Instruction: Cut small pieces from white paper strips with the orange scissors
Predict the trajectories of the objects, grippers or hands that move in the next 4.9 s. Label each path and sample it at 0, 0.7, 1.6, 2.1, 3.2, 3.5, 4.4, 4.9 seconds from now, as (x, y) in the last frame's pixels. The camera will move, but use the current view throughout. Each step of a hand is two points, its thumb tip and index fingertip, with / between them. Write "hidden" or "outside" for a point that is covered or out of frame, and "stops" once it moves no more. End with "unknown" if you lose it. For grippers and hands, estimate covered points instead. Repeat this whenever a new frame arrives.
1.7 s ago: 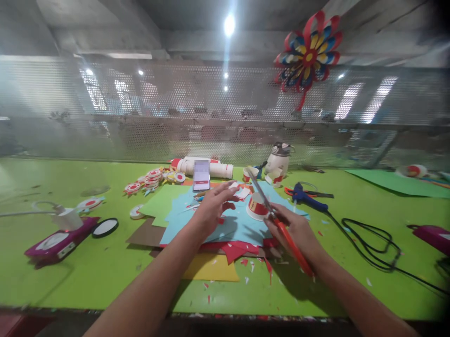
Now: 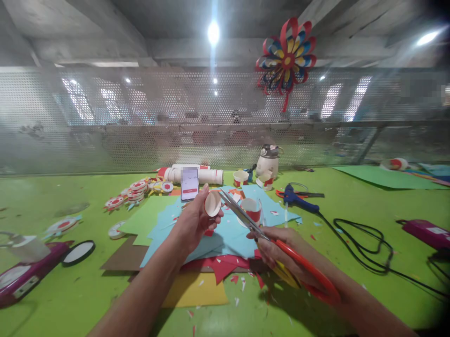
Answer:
orange-handled scissors: (267, 240) (262, 228) (270, 250) (267, 253) (263, 255) stops
round white and red paper cup base: (212, 203) (219, 213) (211, 210) (210, 213) (208, 206) stops
left hand: (212, 189)/(220, 201) (217, 198)/(225, 199) (214, 193)/(224, 199) (215, 194)/(220, 211) (206, 193)/(216, 204) (208, 193)/(216, 203) (213, 199)/(217, 207) (213, 199)/(218, 205)
right hand: (255, 242)/(257, 254) (248, 235)/(246, 227) (257, 264)/(255, 252) (252, 267)/(255, 262) (248, 266)/(251, 263) (249, 269)/(255, 266) (251, 265)/(252, 261) (260, 262)/(250, 259)

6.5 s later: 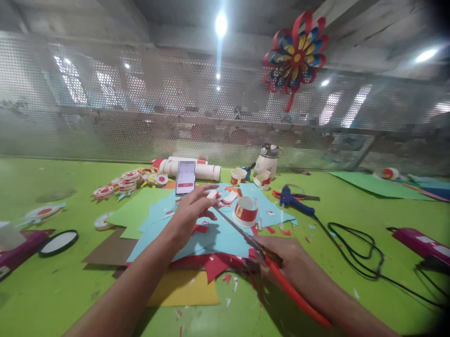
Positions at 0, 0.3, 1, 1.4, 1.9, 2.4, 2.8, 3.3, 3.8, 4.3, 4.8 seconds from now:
left hand: (216, 200)/(220, 188) (211, 199)/(220, 187) (206, 195)/(217, 185) (209, 196)/(218, 186) (210, 198)/(218, 186) (210, 198)/(219, 187) (210, 198)/(219, 187) (210, 198)/(219, 187) (210, 199)/(220, 188) (211, 201)/(215, 188) (219, 202)/(219, 181)
right hand: (261, 258)/(256, 264) (262, 258)/(259, 266) (271, 267)/(255, 261) (266, 264)/(251, 259) (264, 264)/(252, 259) (264, 265)/(255, 275) (263, 264)/(252, 262) (260, 265)/(260, 276) (264, 268)/(252, 261) (258, 264)/(249, 254) (265, 259)/(251, 248)

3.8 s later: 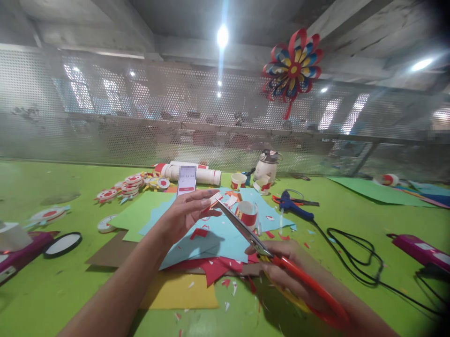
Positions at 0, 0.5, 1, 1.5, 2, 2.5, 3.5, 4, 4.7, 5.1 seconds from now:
round white and red paper cup base: (215, 198) (213, 200) (215, 198) (215, 199) (215, 199) (215, 199) (216, 198) (216, 199) (208, 196) (206, 203)
left hand: (210, 203)/(220, 193) (211, 205)/(215, 193) (218, 206)/(219, 186) (219, 206)/(219, 187) (220, 207)/(220, 189) (219, 207)/(219, 189) (220, 207)/(219, 189) (220, 206)/(220, 191) (203, 189)/(213, 191) (205, 189)/(213, 200)
right hand: (262, 271)/(250, 264) (256, 267)/(248, 258) (263, 263)/(249, 251) (262, 258)/(250, 245) (260, 258)/(249, 238) (258, 259)/(249, 239) (265, 259)/(250, 236) (265, 258)/(250, 237) (266, 257)/(250, 244) (272, 275)/(257, 265)

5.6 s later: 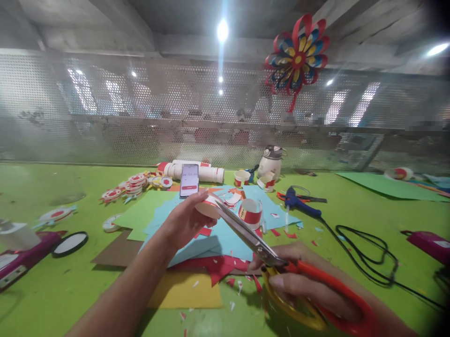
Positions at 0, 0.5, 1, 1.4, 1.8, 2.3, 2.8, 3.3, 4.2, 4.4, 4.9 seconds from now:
left hand: (210, 191)/(216, 201) (210, 195)/(218, 209) (210, 196)/(218, 209) (213, 198)/(219, 211) (213, 197)/(218, 209) (208, 190)/(214, 201) (206, 191)/(216, 202) (205, 193)/(217, 208) (207, 197)/(219, 212) stops
right hand: (276, 280)/(266, 272) (281, 287)/(271, 278) (278, 277)/(266, 275) (278, 277)/(263, 272) (276, 282)/(263, 281) (281, 283)/(261, 271) (278, 281)/(266, 285) (284, 301)/(269, 298) (281, 281)/(264, 290) (281, 277)/(258, 281) (276, 281)/(258, 283)

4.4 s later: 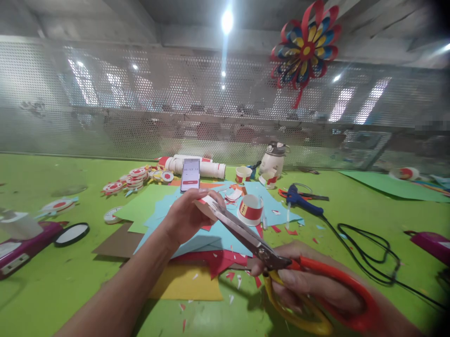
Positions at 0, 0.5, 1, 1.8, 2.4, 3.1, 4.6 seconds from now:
orange-handled scissors: (269, 258) (268, 257) (269, 258) (268, 258) (268, 258) (269, 256) (270, 240)
round white and red paper cup base: (208, 206) (208, 207) (208, 207) (209, 208) (210, 208) (209, 199) (216, 185)
left hand: (209, 190)/(221, 207) (209, 190)/(221, 209) (209, 190)/(221, 210) (210, 193)/(221, 209) (212, 193)/(221, 209) (210, 186)/(213, 193) (225, 197)/(217, 172)
right hand: (282, 273)/(258, 276) (277, 276)/(258, 278) (277, 277)/(263, 266) unknown

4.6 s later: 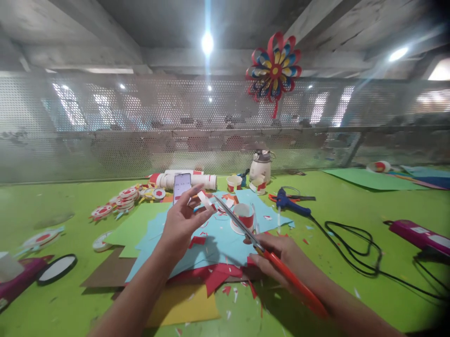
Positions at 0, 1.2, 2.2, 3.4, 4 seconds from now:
orange-handled scissors: (260, 248) (255, 255) (256, 255) (252, 205) (251, 217)
round white and red paper cup base: (205, 200) (205, 200) (200, 200) (228, 216) (228, 219)
left hand: (214, 211)/(205, 187) (218, 211)/(200, 187) (213, 209)/(201, 189) (235, 235)/(231, 200) (220, 206)/(240, 213)
right hand: (253, 257)/(246, 251) (266, 263)/(256, 256) (266, 274)/(256, 257) (238, 219)/(238, 197) (240, 230)/(237, 201)

